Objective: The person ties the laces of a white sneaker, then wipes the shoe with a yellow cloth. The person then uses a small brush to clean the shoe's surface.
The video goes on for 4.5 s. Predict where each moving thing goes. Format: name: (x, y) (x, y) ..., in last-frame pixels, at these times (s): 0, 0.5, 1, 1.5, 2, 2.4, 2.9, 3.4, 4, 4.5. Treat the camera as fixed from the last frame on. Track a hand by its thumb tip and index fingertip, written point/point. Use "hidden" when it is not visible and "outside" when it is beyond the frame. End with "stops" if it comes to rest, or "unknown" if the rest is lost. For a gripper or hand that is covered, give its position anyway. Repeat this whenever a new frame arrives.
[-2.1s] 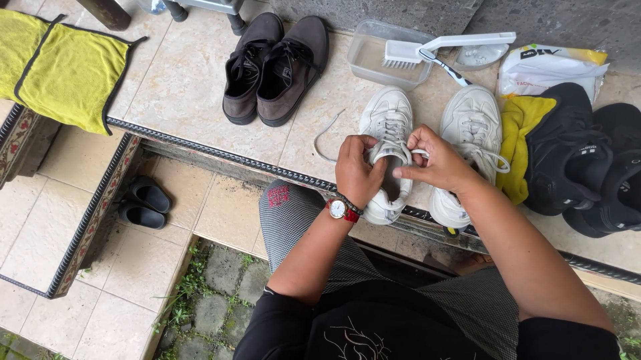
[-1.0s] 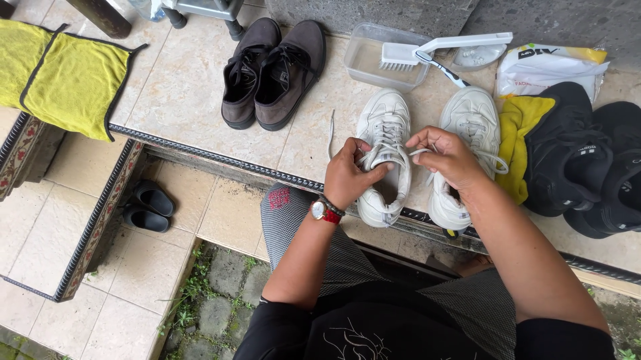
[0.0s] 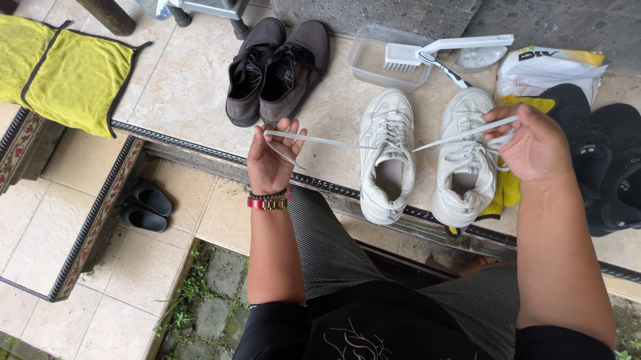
left hand: (255, 129)/(267, 140) (395, 117)/(402, 106) (418, 124)/(416, 117) (412, 117)/(410, 109) (416, 123)/(416, 115) (392, 102)/(403, 105) (398, 118)/(375, 114) (345, 95)/(369, 107) (338, 139)/(357, 117) (369, 142)/(374, 133)
right hand: (527, 110)/(520, 126) (426, 126)/(423, 126) (420, 119)/(420, 113) (415, 126)/(423, 110) (410, 131)/(413, 121) (425, 117)/(430, 115) (423, 126)/(440, 116) (480, 109)/(494, 100) (434, 136)/(438, 124) (410, 151)/(409, 144)

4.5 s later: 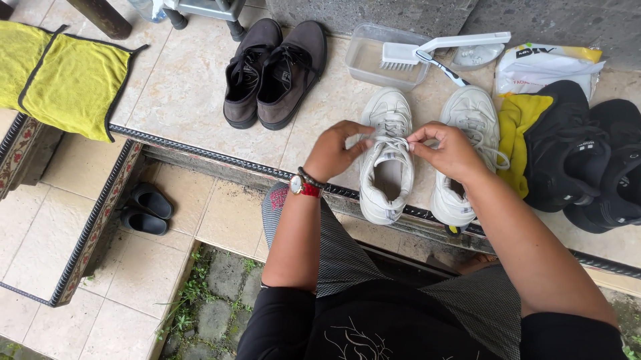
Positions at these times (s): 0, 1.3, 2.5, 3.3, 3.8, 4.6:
left hand: (368, 140)/(373, 132) (372, 147)/(371, 147) (399, 130)/(404, 126) (401, 129)/(394, 118) (391, 144)/(396, 120) (399, 140)/(394, 137)
right hand: (409, 149)/(408, 142) (412, 150)/(412, 150) (420, 129)/(419, 120) (398, 135)/(408, 120) (402, 138)/(407, 130) (410, 135)/(406, 136)

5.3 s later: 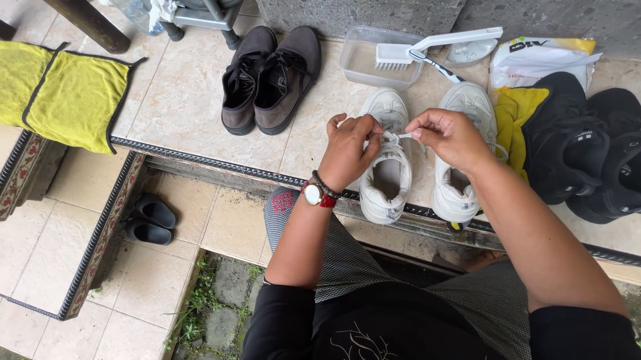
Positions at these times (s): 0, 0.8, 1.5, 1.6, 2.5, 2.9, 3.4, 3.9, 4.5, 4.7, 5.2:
white sneaker: (462, 154) (462, 154) (462, 154) (462, 154) (462, 154) (466, 151) (440, 147) (438, 143) stops
yellow cloth with grey backing: (514, 130) (514, 130) (514, 130) (514, 130) (514, 130) (514, 130) (514, 130) (490, 156) (493, 157) (496, 157) (514, 159)
left hand: (377, 135)/(379, 134) (366, 143)/(374, 138) (352, 143)/(357, 141) (349, 145)/(354, 143) (375, 167)/(383, 127) (376, 155)/(390, 127) (377, 151)/(391, 125) (374, 150)/(382, 125) (373, 158)/(377, 125) (395, 160)/(397, 126) (420, 192)/(431, 175)
right hand: (413, 134)/(411, 129) (421, 136)/(417, 130) (424, 143)/(423, 137) (425, 145)/(424, 141) (459, 141)/(466, 114) (474, 167)/(472, 123) (463, 159)/(457, 119) (473, 150)/(484, 123) (489, 151)/(491, 149) (498, 148)/(499, 147) (556, 131)/(556, 126)

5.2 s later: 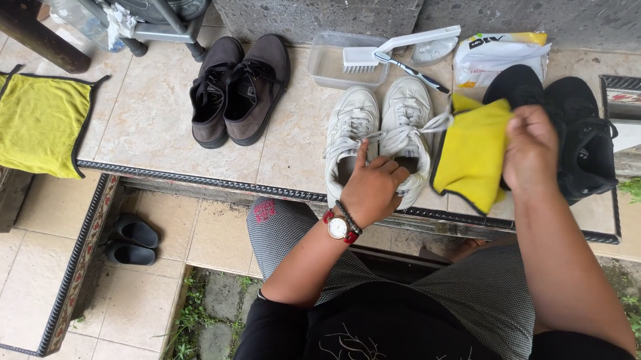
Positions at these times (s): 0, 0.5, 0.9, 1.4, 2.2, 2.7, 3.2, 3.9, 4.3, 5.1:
yellow cloth with grey backing: (473, 153) (457, 157) (452, 154) (463, 166) (469, 160) (444, 160) (445, 152) (445, 148) (440, 135) (440, 163)
left hand: (394, 191)/(402, 174) (397, 195)/(401, 176) (411, 192)/(400, 176) (430, 177)/(421, 164) (421, 182)/(415, 161) (417, 185)/(419, 175) (422, 189)/(417, 177) (427, 188)/(429, 176) (427, 190)/(431, 171) (421, 196)/(413, 147)
right hand: (514, 123)/(514, 118) (412, 159)/(408, 135) (447, 125)/(451, 104) (490, 143)/(478, 144) (470, 134)/(471, 129) (439, 146)/(424, 146) (425, 139)/(419, 140) (438, 143)/(427, 142) (423, 126)/(415, 122) (431, 150)/(420, 155)

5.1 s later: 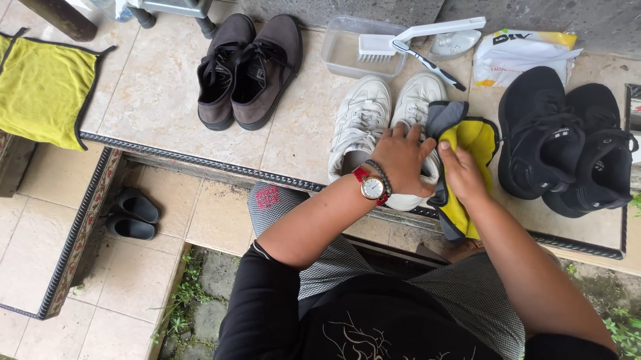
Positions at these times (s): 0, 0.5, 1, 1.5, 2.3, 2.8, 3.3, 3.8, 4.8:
white sneaker: (416, 135) (417, 136) (417, 134) (418, 135) (420, 143) (411, 143) (413, 142) (429, 153) (418, 172)
yellow cloth with grey backing: (463, 162) (451, 134) (453, 135) (452, 136) (466, 162) (445, 131) (442, 127) (459, 132) (447, 128)
left hand: (432, 192)/(429, 140) (429, 189)/(430, 145) (428, 189)/(431, 148) (430, 189)/(431, 146) (412, 154)/(422, 126) (390, 99)/(395, 85) (390, 106)/(396, 91) (402, 108)/(399, 102) (425, 147)/(419, 118)
right hand: (446, 145)/(434, 149) (408, 102)/(409, 92) (416, 108)/(413, 100) (415, 117)/(411, 109) (448, 150)/(441, 160) (421, 95)/(414, 97) (404, 154)/(408, 119) (448, 150)/(458, 140) (443, 134)/(438, 109)

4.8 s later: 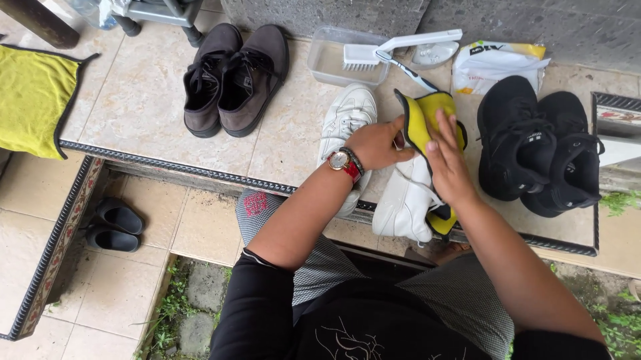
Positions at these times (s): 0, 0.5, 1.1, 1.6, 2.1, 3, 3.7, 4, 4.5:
white sneaker: (406, 178) (409, 172) (413, 167) (418, 165) (409, 170) (413, 155) (408, 161) (415, 160) (411, 165)
yellow cloth with grey backing: (433, 135) (439, 132) (438, 123) (434, 123) (429, 126) (437, 178) (439, 156) (463, 140) (441, 151)
left hand: (412, 153)/(406, 126) (413, 151)/(399, 123) (405, 143)/(402, 109) (407, 140)/(403, 110) (399, 135)/(394, 129) (408, 136)/(420, 110) (407, 133)/(416, 113) (410, 135)/(417, 106) (409, 136)/(407, 119)
right hand: (428, 141)/(423, 118) (414, 132)/(425, 99) (418, 141)/(420, 111) (426, 134)/(423, 105) (420, 147)/(412, 124) (432, 204)/(421, 205) (425, 184)/(414, 170) (473, 115)/(468, 108) (432, 178)/(423, 167)

